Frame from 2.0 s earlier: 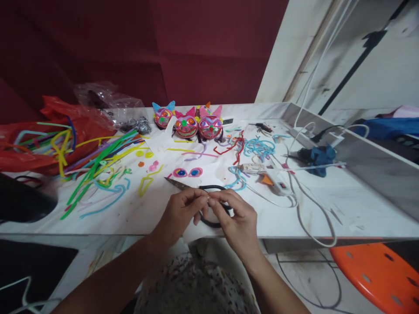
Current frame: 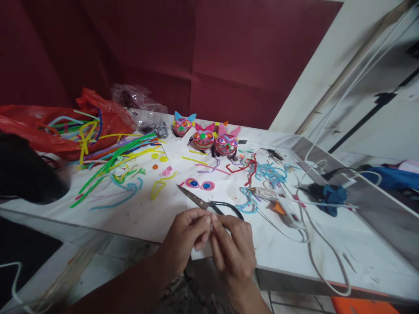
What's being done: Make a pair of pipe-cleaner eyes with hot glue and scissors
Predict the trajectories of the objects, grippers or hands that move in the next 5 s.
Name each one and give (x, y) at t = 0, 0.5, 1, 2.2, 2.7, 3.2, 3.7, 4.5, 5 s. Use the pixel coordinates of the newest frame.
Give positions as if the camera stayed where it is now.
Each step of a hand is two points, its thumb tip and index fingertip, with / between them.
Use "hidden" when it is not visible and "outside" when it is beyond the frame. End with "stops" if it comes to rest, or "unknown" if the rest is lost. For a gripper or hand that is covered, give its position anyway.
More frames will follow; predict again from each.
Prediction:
left hand: (218, 217)/(212, 227) (213, 222)/(208, 228) (220, 216)/(217, 220) (220, 215)/(214, 223) (211, 208)/(210, 222) (206, 199)/(203, 216) (219, 204)/(214, 211) (222, 206)/(216, 222) (221, 213)/(215, 229)
right hand: (215, 231)/(210, 219) (212, 233)/(207, 224) (221, 219)/(217, 215) (220, 225)/(218, 223) (228, 237)/(226, 233) (227, 230)/(224, 229) (227, 225)/(223, 223) (226, 214)/(220, 208) (225, 221)/(219, 217)

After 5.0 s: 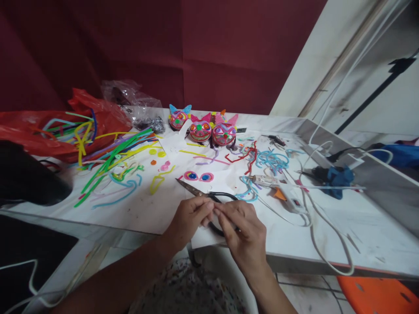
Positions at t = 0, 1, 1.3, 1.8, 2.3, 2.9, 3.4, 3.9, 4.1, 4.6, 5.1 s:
white hot glue gun with orange trigger: (279, 186) (279, 186) (279, 186) (279, 186) (279, 186) (279, 186) (278, 185) (277, 174) (249, 175) (234, 170) (231, 170)
left hand: (217, 203)/(212, 219) (226, 211)/(216, 220) (225, 206)/(219, 212) (218, 197)/(214, 202) (198, 169)/(197, 171) (193, 167)/(192, 166) (193, 166)/(191, 166) stops
right hand: (221, 211)/(214, 207) (228, 212)/(223, 217) (228, 208)/(223, 209) (227, 202)/(222, 198) (231, 207)/(226, 204) (299, 191)/(294, 190) (278, 191)/(286, 201) (270, 191)/(297, 197) (247, 191)/(264, 194) (233, 183)/(236, 183) (229, 183)/(234, 181)

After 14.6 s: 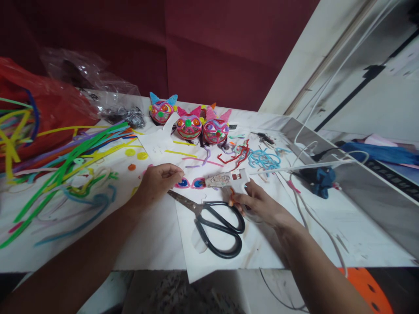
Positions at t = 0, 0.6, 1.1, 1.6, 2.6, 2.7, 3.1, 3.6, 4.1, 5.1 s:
white hot glue gun with orange trigger: (232, 179) (233, 178) (234, 178) (236, 177) (241, 175) (241, 175) (248, 173) (255, 170) stops
left hand: (184, 175)/(183, 177) (184, 175)/(183, 177) (185, 175)/(184, 178) (185, 175)/(183, 178) (188, 181)/(188, 183) (188, 180)/(189, 182) (188, 178)/(190, 181) (195, 181)/(194, 185) (194, 181)/(192, 186) (175, 167)/(175, 173)
right hand: (230, 198)/(235, 202) (231, 198)/(234, 202) (234, 197)/(236, 192) (235, 196)/(244, 197) (240, 195)/(253, 197) (240, 194)/(254, 195) (247, 190)/(261, 192) (254, 185)/(268, 190) (254, 185)/(268, 189) (256, 185)/(271, 189)

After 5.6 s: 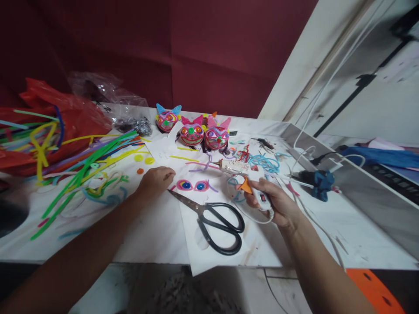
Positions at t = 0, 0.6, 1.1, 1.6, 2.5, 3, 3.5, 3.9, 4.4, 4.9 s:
white hot glue gun with orange trigger: (249, 174) (267, 166) (285, 184) (281, 189) (272, 190) stops
left hand: (171, 176)/(174, 177) (172, 178)/(181, 180) stops
right hand: (250, 182)/(245, 191) (268, 173)/(265, 172) (280, 189)/(280, 190) (277, 192)/(278, 199) (225, 197)/(216, 191) (213, 196)/(202, 185) (209, 196)/(202, 186) (211, 196)/(202, 185) (209, 196)/(202, 186) (217, 188)/(214, 183)

